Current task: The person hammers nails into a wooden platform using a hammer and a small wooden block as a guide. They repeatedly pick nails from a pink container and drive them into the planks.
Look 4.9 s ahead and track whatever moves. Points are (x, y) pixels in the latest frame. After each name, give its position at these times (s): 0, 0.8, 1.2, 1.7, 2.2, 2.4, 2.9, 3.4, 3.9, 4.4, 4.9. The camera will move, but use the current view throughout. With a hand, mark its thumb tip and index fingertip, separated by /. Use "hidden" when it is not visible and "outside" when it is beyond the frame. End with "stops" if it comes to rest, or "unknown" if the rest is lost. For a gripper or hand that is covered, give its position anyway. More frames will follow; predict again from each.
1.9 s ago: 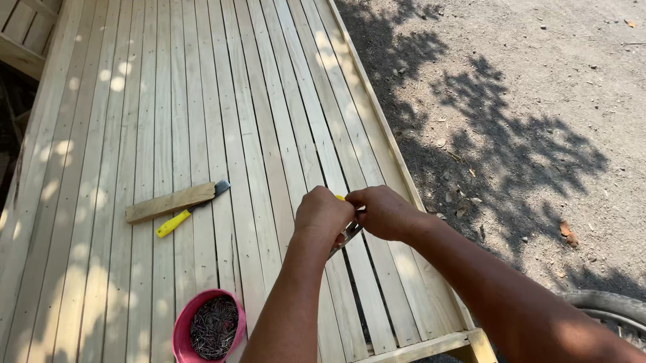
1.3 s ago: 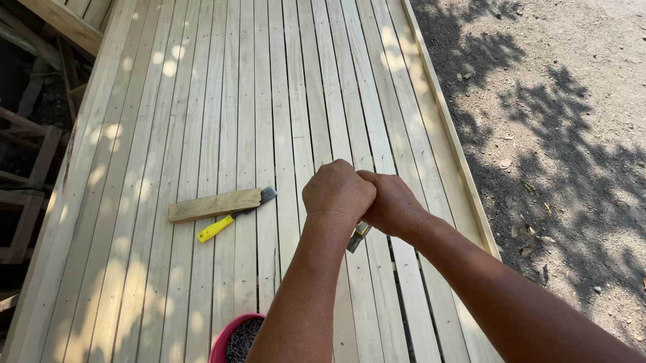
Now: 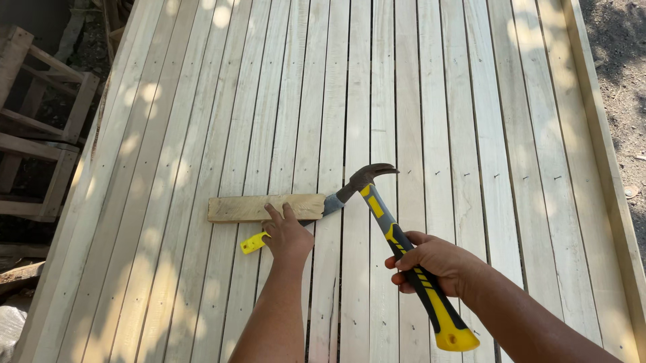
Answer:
claw hammer with yellow and black handle: (406, 252) (428, 257) (446, 256) (451, 261) (457, 259) (458, 257) (454, 255) (450, 255) (457, 260) (502, 260) (570, 263)
small tapered wooden block: (266, 208) (289, 216) (367, 211) (396, 247) (390, 234) (389, 236) (384, 232) (380, 220) (390, 218) (455, 227) (544, 250)
left hand: (300, 234)/(283, 205) (327, 226)/(313, 193) (377, 158)/(360, 171) (409, 255)/(377, 225) (395, 267)/(374, 228) (387, 253)/(373, 224) (382, 231)/(379, 225) (391, 223)/(372, 197) (401, 221)/(387, 205) (460, 230)/(445, 213) (533, 246)/(518, 234)
right hand: (396, 259)/(397, 241) (414, 258)/(419, 265) (433, 261)/(436, 269) (437, 269)/(441, 275) (445, 272)/(455, 271) (444, 269)/(454, 269) (441, 271)/(456, 265) (439, 280)/(454, 270) (443, 281)/(452, 285) (484, 276)/(496, 284) (552, 279)/(566, 285)

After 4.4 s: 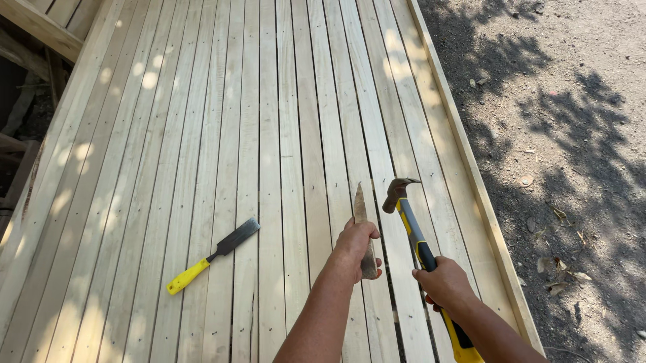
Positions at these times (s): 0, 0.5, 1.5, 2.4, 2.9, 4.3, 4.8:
claw hammer with yellow and black handle: (427, 258) (487, 251) (482, 241) (482, 243) (482, 248) (487, 245) (510, 247)
small tapered wooden block: (364, 232) (434, 240) (443, 246) (447, 248) (445, 246) (430, 200) (426, 198)
left hand: (377, 235)/(369, 223) (444, 240)/(438, 233) (456, 241)/(432, 235) (450, 232)/(443, 241) (451, 225)/(446, 233) (452, 203)/(441, 207) (436, 199)/(433, 200)
right hand: (414, 276)/(426, 282) (474, 269)/(488, 273) (474, 242)/(476, 256) (472, 247)/(479, 257) (474, 253)/(481, 266) (494, 282)/(502, 278) (513, 277)/(523, 275)

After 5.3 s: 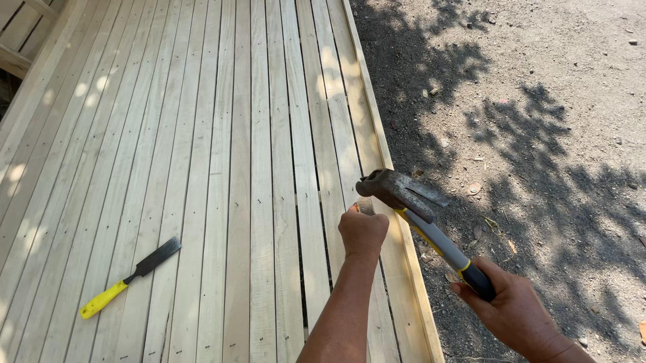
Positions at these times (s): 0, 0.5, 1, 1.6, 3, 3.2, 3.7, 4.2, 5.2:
claw hammer with yellow and black handle: (452, 257) (442, 241) (405, 234) (406, 229) (422, 258) (423, 264) (415, 259) (409, 245) (414, 241)
small tapered wooden block: (365, 209) (371, 226) (374, 229) (373, 230) (362, 238) (343, 244) (340, 228) (329, 202) (335, 201)
left hand: (376, 217)/(375, 216) (382, 233)/(360, 217) (386, 239)/(377, 228) (385, 239)/(378, 227) (378, 266)/(363, 229) (354, 272)/(341, 237) (349, 245)/(339, 217) (340, 212)/(329, 207) (348, 209)/(329, 181)
right hand: (451, 289)/(468, 288) (432, 269)/(442, 264) (404, 255)/(412, 250) (403, 247)/(412, 240) (411, 277)/(422, 277) (413, 284)/(422, 283) (405, 281)/(416, 280) (405, 272)/(421, 268) (409, 275)/(424, 276)

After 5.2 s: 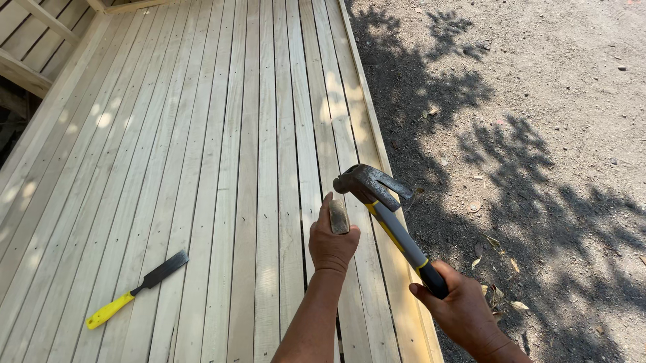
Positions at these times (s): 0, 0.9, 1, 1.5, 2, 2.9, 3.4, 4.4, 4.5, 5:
claw hammer with yellow and black handle: (416, 257) (420, 272) (420, 270) (421, 276) (429, 266) (390, 231) (388, 227) stops
small tapered wooden block: (338, 217) (339, 216) (341, 222) (346, 230) (349, 239) (352, 251) (354, 254) stops
left hand: (351, 225)/(333, 197) (359, 218)/(340, 199) (358, 226)/(338, 203) (361, 230)/(341, 208) (361, 248)/(342, 219) (362, 262)/(342, 230) (365, 263)/(346, 232) (362, 263)/(347, 231) (362, 264)/(344, 231) (367, 265)/(347, 231)
right hand: (411, 291)/(426, 292) (428, 309)/(435, 301) (428, 307)/(436, 298) (428, 311)/(439, 309) (432, 300)/(440, 300) (389, 254)/(398, 251) (385, 251)/(395, 249) (392, 250)/(404, 249) (388, 245)/(396, 243) (388, 246)/(396, 246)

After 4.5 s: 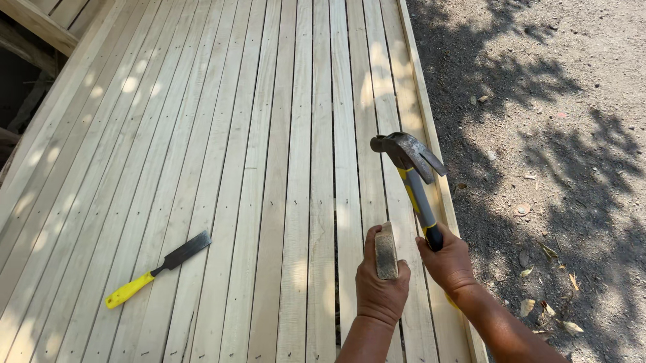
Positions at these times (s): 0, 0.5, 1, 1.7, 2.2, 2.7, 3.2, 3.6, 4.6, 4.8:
claw hammer with yellow and black handle: (427, 220) (426, 221) (431, 269) (430, 281) (421, 258) (427, 256) (397, 239) (400, 227) (406, 227) (405, 253)
small tapered wooden block: (386, 252) (388, 252) (394, 265) (344, 257) (361, 251) (363, 257) (371, 261) (371, 262) (378, 266) (370, 267)
left hand: (394, 263)/(377, 225) (400, 264)/(380, 225) (407, 282)/(389, 242) (361, 269)/(342, 236) (370, 266)/(356, 231) (370, 272)/(359, 238) (376, 273)/(365, 237) (380, 276)/(364, 238) (386, 273)/(373, 242) (384, 280)/(363, 244)
right hand: (420, 242)/(428, 241) (420, 244)/(428, 244) (423, 290)/(434, 288) (420, 304)/(430, 300) (405, 279)/(415, 276) (412, 275)/(424, 272) (391, 258)/(401, 249) (393, 249)/(402, 247) (400, 246)/(411, 245) (406, 270)/(411, 263)

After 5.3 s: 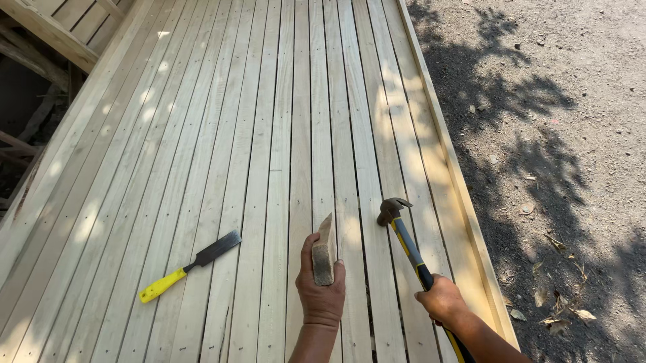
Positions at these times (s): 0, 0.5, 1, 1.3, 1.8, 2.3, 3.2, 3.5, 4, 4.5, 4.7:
claw hammer with yellow and black handle: (424, 274) (406, 264) (389, 258) (379, 266) (393, 211) (389, 236) (396, 257) (405, 269) (401, 286) (399, 288) (405, 283)
small tapered wooden block: (323, 253) (322, 246) (330, 247) (331, 247) (334, 249) (339, 248) (345, 248) (347, 249) (345, 246) (341, 241) (341, 241)
left hand: (337, 262)/(317, 233) (330, 258)/(315, 225) (341, 258)/(330, 233) (341, 261)/(332, 233) (343, 261)/(332, 230) (347, 260)/(337, 226) (351, 260)/(340, 229) (353, 261)/(341, 231) (351, 258)/(342, 230) (348, 249)/(343, 225) (347, 251)/(342, 226)
right hand: (417, 294)/(425, 290) (395, 283)/(406, 286) (375, 276)/(388, 277) (368, 286)/(378, 283) (383, 233)/(395, 237) (382, 256)/(396, 257) (386, 267)/(402, 267) (391, 280)/(405, 281) (389, 299)/(403, 295) (391, 323)/(403, 326) (400, 312)/(414, 312)

